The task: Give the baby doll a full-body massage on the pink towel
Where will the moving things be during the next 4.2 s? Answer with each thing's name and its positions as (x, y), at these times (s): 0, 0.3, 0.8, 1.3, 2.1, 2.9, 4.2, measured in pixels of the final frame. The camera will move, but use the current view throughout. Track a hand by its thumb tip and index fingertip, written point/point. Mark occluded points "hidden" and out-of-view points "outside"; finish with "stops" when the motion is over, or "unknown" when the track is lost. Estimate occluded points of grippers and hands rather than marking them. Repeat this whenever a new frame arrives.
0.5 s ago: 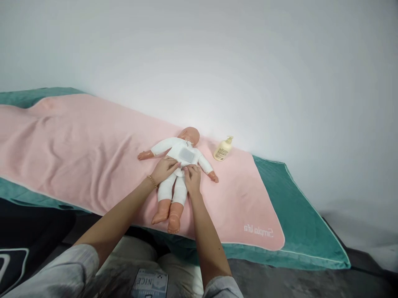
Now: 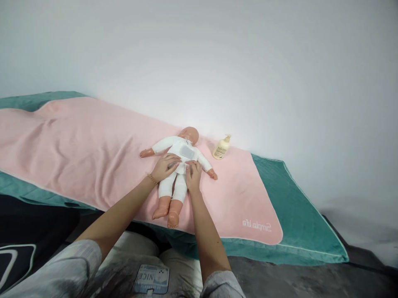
left hand: (179, 163)/(182, 163) (179, 164)/(181, 163) (181, 161)/(182, 161) (187, 139)/(188, 146) (185, 146)/(187, 148) (184, 146)/(186, 147) (178, 160)/(180, 164)
right hand: (188, 165)/(184, 163) (187, 165)/(183, 165) (188, 162)/(185, 163) (202, 146)/(196, 149) (192, 150)/(188, 148) (190, 150)/(187, 146) (191, 164)/(185, 164)

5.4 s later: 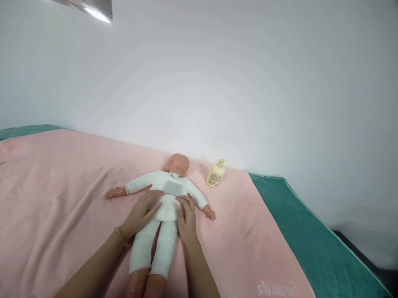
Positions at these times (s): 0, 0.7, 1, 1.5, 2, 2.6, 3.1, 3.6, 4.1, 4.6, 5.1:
left hand: (161, 202)/(165, 196) (164, 185)/(169, 187) (170, 175)/(171, 182) (168, 180)/(171, 180) (170, 181)/(171, 182) (168, 180)/(170, 179) (156, 197)/(160, 204) (162, 200)/(160, 213) (160, 199)/(162, 208) (159, 200)/(165, 202) (160, 201)/(166, 199)
right hand: (179, 205)/(175, 199) (190, 184)/(182, 185) (181, 177)/(175, 184) (180, 182)/(175, 183) (177, 183)/(173, 185) (176, 183)/(174, 180) (180, 204)/(172, 206) (171, 211)/(163, 216) (173, 205)/(166, 206) (174, 207)/(168, 204) (175, 206)/(171, 199)

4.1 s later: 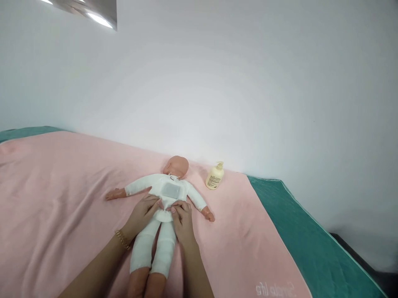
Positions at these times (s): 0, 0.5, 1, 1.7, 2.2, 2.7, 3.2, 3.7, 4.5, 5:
left hand: (160, 200)/(162, 209) (159, 201)/(165, 203) (161, 202)/(166, 200) (171, 179)/(171, 188) (171, 182)/(173, 185) (170, 182)/(170, 184) (170, 182)/(171, 182) (161, 190)/(165, 192) (161, 203)/(158, 216) (163, 203)/(164, 210)
right hand: (173, 206)/(166, 207) (174, 207)/(168, 205) (175, 207)/(171, 200) (187, 183)/(177, 188) (178, 183)/(174, 187) (177, 184)/(173, 185) (174, 184)/(173, 181) (183, 193)/(177, 188) (175, 206)/(165, 219) (179, 202)/(167, 209)

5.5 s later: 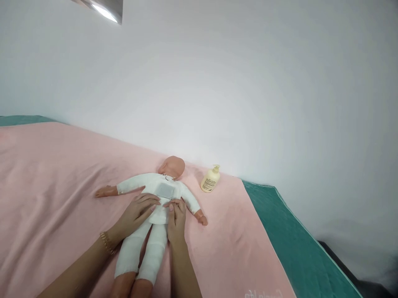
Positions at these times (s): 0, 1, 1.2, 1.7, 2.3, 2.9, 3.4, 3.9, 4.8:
left hand: (155, 206)/(160, 205) (160, 196)/(160, 202) (163, 179)/(164, 186) (166, 182)/(165, 187) (163, 182)/(164, 184) (163, 182)/(166, 182) (154, 190)/(154, 199) (158, 206)/(150, 215) (155, 200)/(157, 206)
right hand: (173, 205)/(163, 206) (174, 199)/(166, 200) (179, 185)/(172, 186) (171, 184)/(167, 189) (170, 186)/(167, 186) (170, 186)/(168, 181) (175, 205)/(165, 207) (162, 209)/(154, 217) (173, 203)/(164, 204)

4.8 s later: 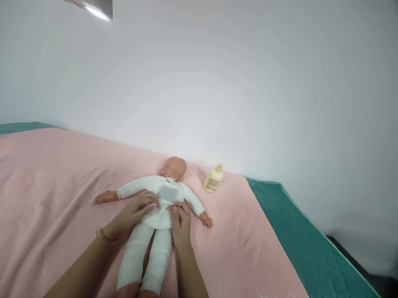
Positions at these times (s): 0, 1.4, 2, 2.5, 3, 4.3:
left hand: (157, 205)/(160, 210) (164, 174)/(167, 185) (164, 179)/(167, 184) (164, 181)/(167, 187) (167, 182)/(169, 183) (154, 211)/(157, 218)
right hand: (176, 207)/(167, 208) (181, 180)/(174, 184) (176, 185)/(171, 186) (173, 186)/(168, 188) (172, 186)/(169, 183) (170, 213)/(160, 218)

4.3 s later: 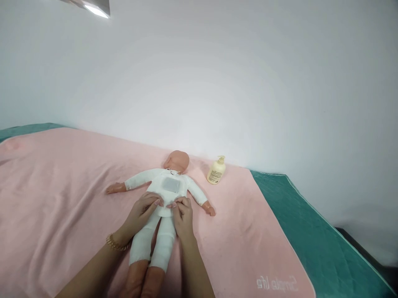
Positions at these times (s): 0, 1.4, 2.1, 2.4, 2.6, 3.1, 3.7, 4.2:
left hand: (159, 200)/(162, 206) (161, 200)/(166, 194) (170, 171)/(172, 176) (170, 174)/(171, 179) (168, 175)/(171, 176) (169, 175)/(171, 176) (169, 176)/(173, 175) (161, 183)/(166, 187)
right hand: (174, 201)/(166, 206) (173, 200)/(170, 195) (180, 172)/(174, 177) (179, 175)/(173, 179) (179, 176)/(175, 176) (178, 177)/(173, 178) (175, 177)/(173, 174) (184, 185)/(176, 185)

